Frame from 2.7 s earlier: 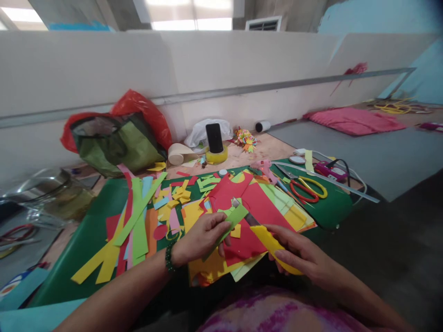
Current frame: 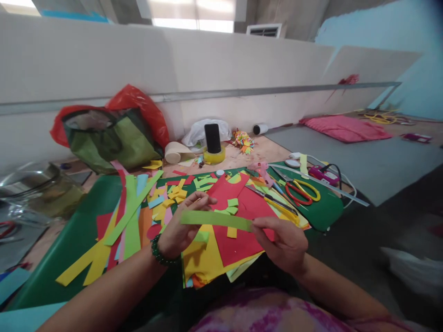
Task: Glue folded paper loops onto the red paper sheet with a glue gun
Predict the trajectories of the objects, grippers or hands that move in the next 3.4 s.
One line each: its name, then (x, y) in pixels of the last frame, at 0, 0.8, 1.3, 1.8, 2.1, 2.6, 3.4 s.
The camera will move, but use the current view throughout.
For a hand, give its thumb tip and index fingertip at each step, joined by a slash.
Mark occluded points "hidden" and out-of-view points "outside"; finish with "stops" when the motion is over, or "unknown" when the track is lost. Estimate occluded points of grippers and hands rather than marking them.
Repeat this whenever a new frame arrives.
light green paper strip: (217, 219) (227, 235) (225, 226) (228, 233) (233, 241) (235, 235) (230, 234)
second light green paper strip: (201, 237) (172, 232) stops
left hand: (212, 200)/(209, 200) (233, 222)/(231, 222) (227, 234)/(232, 240) (233, 226)/(236, 245) (236, 234)/(233, 251) (235, 235)/(229, 238) (234, 234)/(228, 240)
right hand: (257, 221)/(253, 223) (243, 242)/(231, 242) (229, 228)/(230, 221) (228, 230)/(229, 219) (228, 228)/(228, 215) (229, 223)/(231, 211) (229, 235)/(228, 219)

